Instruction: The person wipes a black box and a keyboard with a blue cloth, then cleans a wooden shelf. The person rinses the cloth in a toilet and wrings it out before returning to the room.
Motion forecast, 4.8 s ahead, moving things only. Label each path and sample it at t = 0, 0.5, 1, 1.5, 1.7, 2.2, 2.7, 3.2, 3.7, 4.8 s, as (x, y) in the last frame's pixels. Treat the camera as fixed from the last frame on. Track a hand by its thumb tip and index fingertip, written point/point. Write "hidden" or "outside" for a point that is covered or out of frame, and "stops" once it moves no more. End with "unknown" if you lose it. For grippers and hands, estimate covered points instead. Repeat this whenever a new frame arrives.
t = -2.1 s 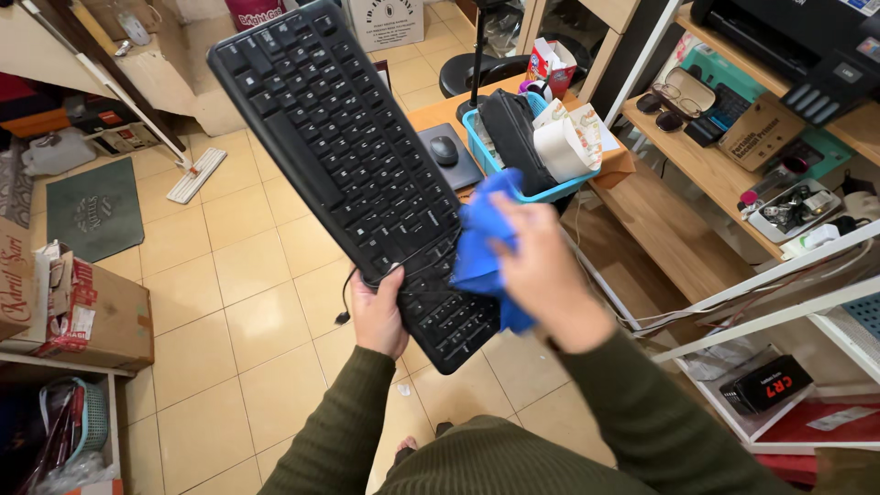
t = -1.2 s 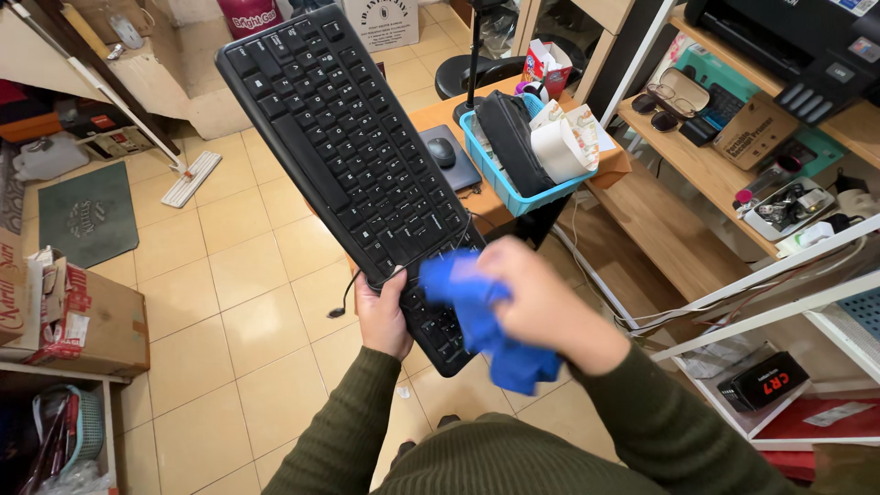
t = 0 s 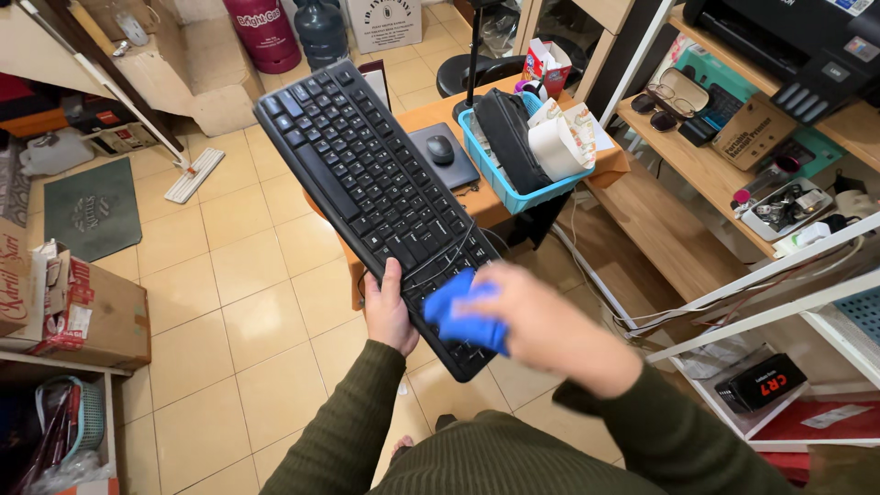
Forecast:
black wired keyboard: (389, 220) (384, 170) (379, 160) (348, 175) (345, 183) (362, 192) (436, 204) (480, 223) (498, 212) (500, 222)
blue cloth: (463, 311) (471, 346) (517, 324) (511, 341) (547, 266) (480, 306) (476, 95) (541, 141) (469, 257) (482, 223)
left hand: (389, 261)/(393, 248) (384, 247)/(388, 231) (369, 236)/(373, 220) (338, 235)/(341, 220) (331, 239)/(334, 224) (341, 257)/(350, 247) (392, 268)/(402, 256) (442, 275)/(450, 263) (458, 279)/(460, 265) (445, 274)/(466, 253)
right hand: (491, 330)/(450, 309) (506, 372)/(466, 359) (536, 339)/(513, 324) (523, 348)/(497, 332) (545, 268)/(541, 228) (488, 311)/(461, 287) (491, 137)/(471, 83) (552, 170)/(543, 122) (481, 287)/(445, 263) (498, 264)/(467, 223)

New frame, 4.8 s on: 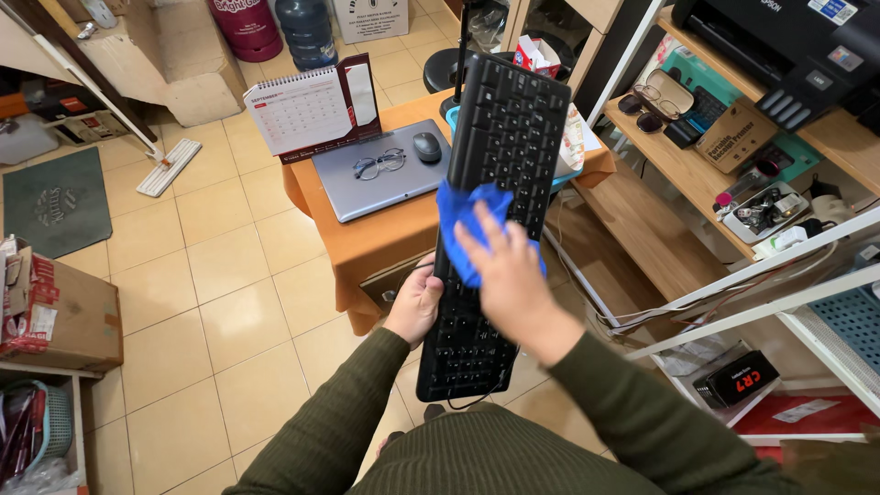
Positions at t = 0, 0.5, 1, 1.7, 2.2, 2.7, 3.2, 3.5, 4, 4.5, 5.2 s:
black wired keyboard: (492, 227) (444, 198) (418, 182) (426, 184) (443, 189) (387, 194) (401, 214) (440, 224) (422, 224) (416, 200) (364, 200)
blue cloth: (474, 230) (477, 323) (580, 262) (487, 272) (529, 342) (492, 282) (577, 256) (462, 47) (476, 247) (448, 243) (514, 331)
left hand: (435, 281)/(457, 258) (406, 234)/(424, 226) (376, 226)/(396, 220) (396, 233)/(414, 226) (392, 217)/(412, 206) (407, 239)/(432, 227) (387, 250)/(396, 232) (422, 258)/(431, 240) (411, 256)/(418, 238) (380, 234)/(418, 219) (361, 240)/(362, 220)
right hand: (490, 271)/(459, 229) (474, 374)/(445, 349) (580, 279)/(582, 245) (493, 293)/(468, 270) (482, 308)/(483, 258) (469, 327)/(462, 283) (568, 229)/(595, 185) (470, 93)/(468, 25) (484, 253)/(461, 234) (452, 272)/(421, 245) (533, 342)/(509, 312)

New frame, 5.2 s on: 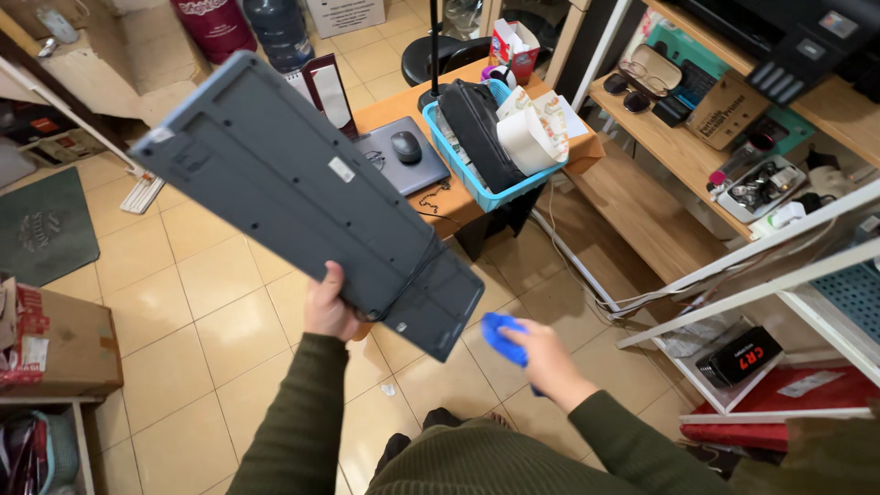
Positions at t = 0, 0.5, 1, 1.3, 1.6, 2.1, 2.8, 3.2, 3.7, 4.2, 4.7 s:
black wired keyboard: (330, 220) (219, 259) (136, 252) (160, 249) (164, 265) (143, 290) (246, 225) (407, 178) (503, 231) (600, 256) (626, 210)
blue cloth: (503, 338) (418, 324) (411, 255) (377, 214) (373, 271) (349, 214) (361, 217) stops
left hand: (329, 265)/(332, 239) (247, 312)/(246, 281) (172, 312)/(183, 290) (190, 298)/(195, 277) (195, 306)/(197, 287) (182, 332)/(186, 312) (250, 278)/(255, 252) (331, 242)/(351, 238) (486, 250)/(525, 246) (576, 256)/(622, 283) (605, 243)/(622, 274)
right hand: (523, 350)/(496, 320) (439, 336)/(410, 310) (441, 246)/(421, 247) (404, 216)/(386, 213) (380, 269)/(383, 260) (372, 218)/(380, 225) (330, 268)/(324, 230) (444, 253)/(451, 227) (479, 335)/(523, 266) (818, 265)/(799, 253) (663, 329)/(649, 333)

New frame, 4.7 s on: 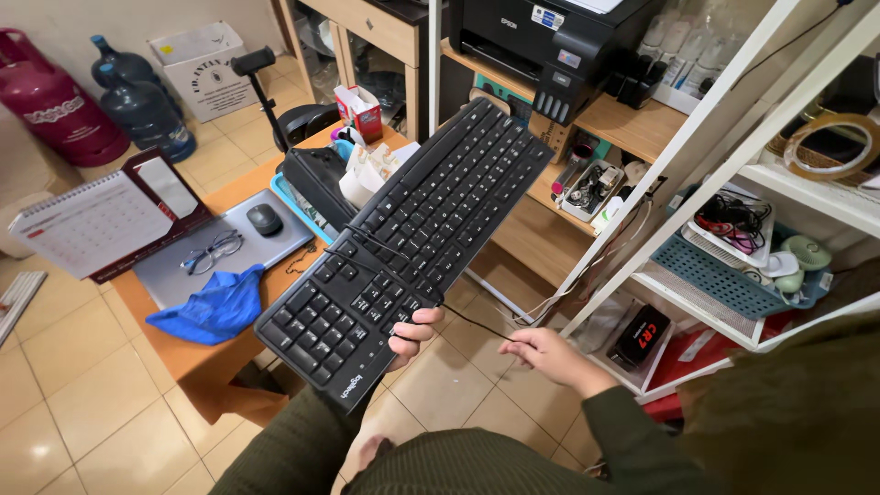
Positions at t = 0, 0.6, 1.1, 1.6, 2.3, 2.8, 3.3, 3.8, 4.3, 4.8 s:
black wired keyboard: (413, 247) (406, 316) (397, 290) (422, 265) (518, 321) (500, 289) (444, 190) (319, 220) (337, 161) (360, 182)
left hand: (404, 282)/(421, 309) (342, 289)/(371, 344) (357, 278)/(388, 322) (375, 278)/(399, 323) (384, 249)/(420, 289) (455, 274)/(480, 290) (396, 206)/(412, 197) (298, 219)/(303, 215) (312, 148)/(316, 155) (324, 172)/(310, 186)
right hand: (511, 344)/(503, 349) (611, 219)/(619, 212) (415, 259)/(411, 249) (441, 322)/(437, 318) (521, 351)/(525, 329) (511, 304)/(521, 285) (461, 217)/(460, 205) (350, 198)/(339, 197) (355, 144)/(357, 146) (373, 163)/(385, 157)

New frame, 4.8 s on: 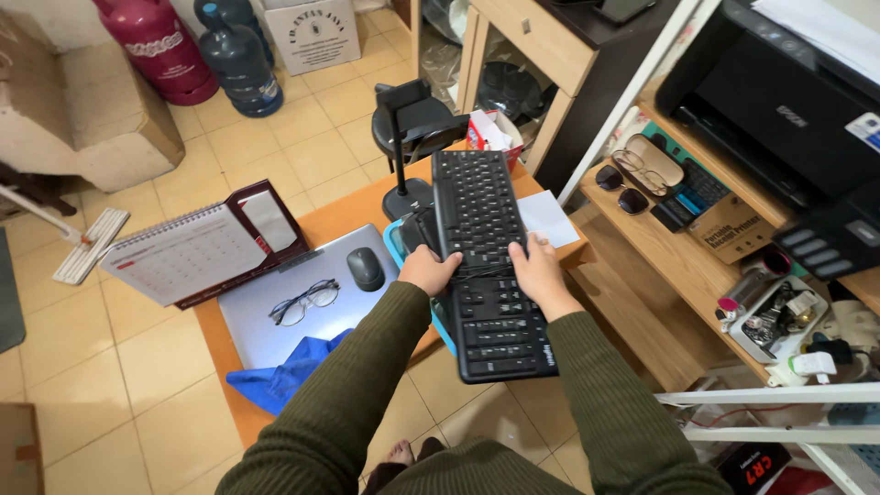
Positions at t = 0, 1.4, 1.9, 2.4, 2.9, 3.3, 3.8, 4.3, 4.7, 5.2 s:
blue cloth: (282, 375) (554, 448) (630, 430) (670, 345) (656, 333) (644, 321) (708, 341) (668, 292) (603, 273) (592, 321)
left hand: (457, 255)/(433, 261) (534, 454)/(526, 436) (599, 393)/(603, 388) (638, 326)/(640, 324) (646, 334)/(643, 308) (642, 332)/(646, 316) (672, 342)/(677, 327) (602, 282)/(580, 267) (583, 279)/(578, 265) (598, 315)/(595, 298)
right hand: (514, 246)/(527, 234) (561, 470)/(580, 423) (713, 455)/(714, 444) (714, 383)/(723, 374) (644, 349)/(674, 339) (640, 331)/(655, 326) (698, 338)/(731, 352) (657, 288)/(672, 285) (600, 279)/(611, 266) (598, 317)/(604, 305)

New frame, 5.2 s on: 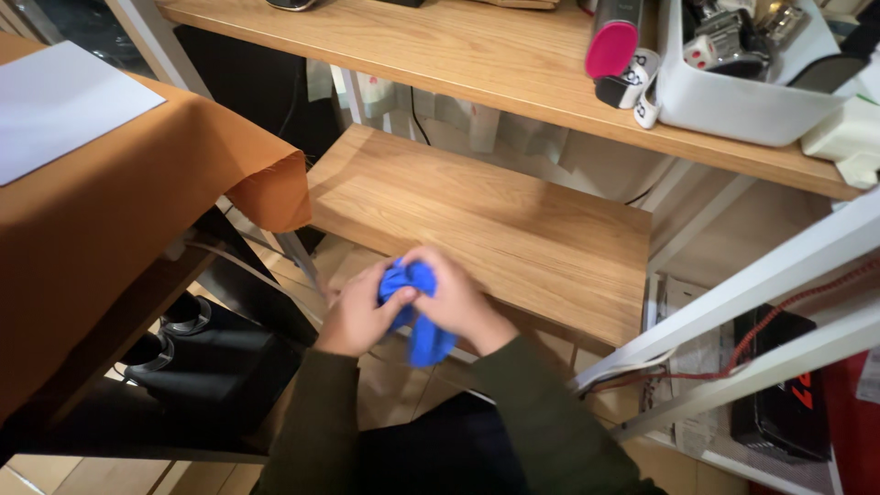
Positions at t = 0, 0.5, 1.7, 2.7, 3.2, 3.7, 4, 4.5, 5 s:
blue cloth: (417, 305) (612, 252) (508, 182) (493, 245) (507, 194) (405, 157) (337, 151) (344, 224) (466, 259)
left hand: (406, 287)/(388, 259) (519, 290)/(503, 243) (431, 241)/(382, 218) (347, 283)/(386, 271) (345, 231)/(359, 221) (345, 230)/(344, 232) (342, 231)/(338, 233) (349, 262)/(359, 259) (362, 285)/(407, 275)
right hand: (406, 292)/(402, 261) (611, 245)/(653, 235) (480, 177)/(488, 162) (483, 249)/(499, 224) (495, 189)/(507, 168) (385, 155)/(390, 140) (320, 164)/(320, 151) (339, 234)/(323, 217) (453, 270)/(438, 247)

